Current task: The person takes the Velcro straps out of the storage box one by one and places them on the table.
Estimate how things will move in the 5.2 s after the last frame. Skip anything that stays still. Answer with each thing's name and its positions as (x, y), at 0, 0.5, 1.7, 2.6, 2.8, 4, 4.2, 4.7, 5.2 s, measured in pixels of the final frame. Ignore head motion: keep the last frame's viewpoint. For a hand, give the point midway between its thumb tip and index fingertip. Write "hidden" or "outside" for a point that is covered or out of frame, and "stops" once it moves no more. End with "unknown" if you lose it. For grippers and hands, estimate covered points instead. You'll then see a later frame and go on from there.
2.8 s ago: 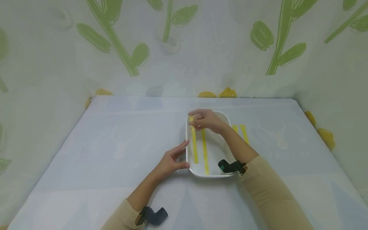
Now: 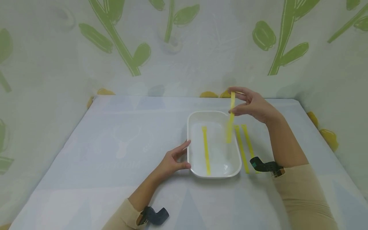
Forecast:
yellow Velcro strap: (231, 118) (246, 122) (263, 149) (260, 148) stops
right hand: (229, 100) (245, 105) (258, 133) (255, 136) (255, 136) (249, 131) (247, 129) (238, 122) (225, 114)

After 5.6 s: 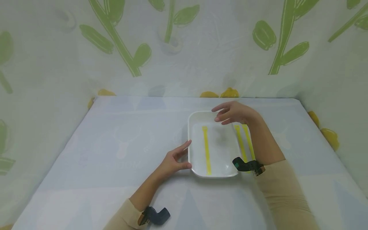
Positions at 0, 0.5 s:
right hand: (213, 116) (204, 125)

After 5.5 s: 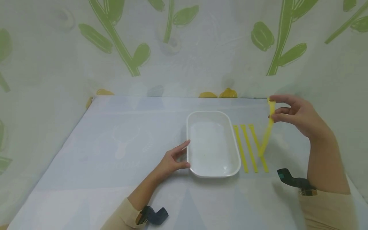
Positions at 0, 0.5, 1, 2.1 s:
yellow Velcro strap: (269, 129) (279, 143) (278, 146) (268, 148)
right hand: (271, 110) (278, 123) (276, 127) (260, 130)

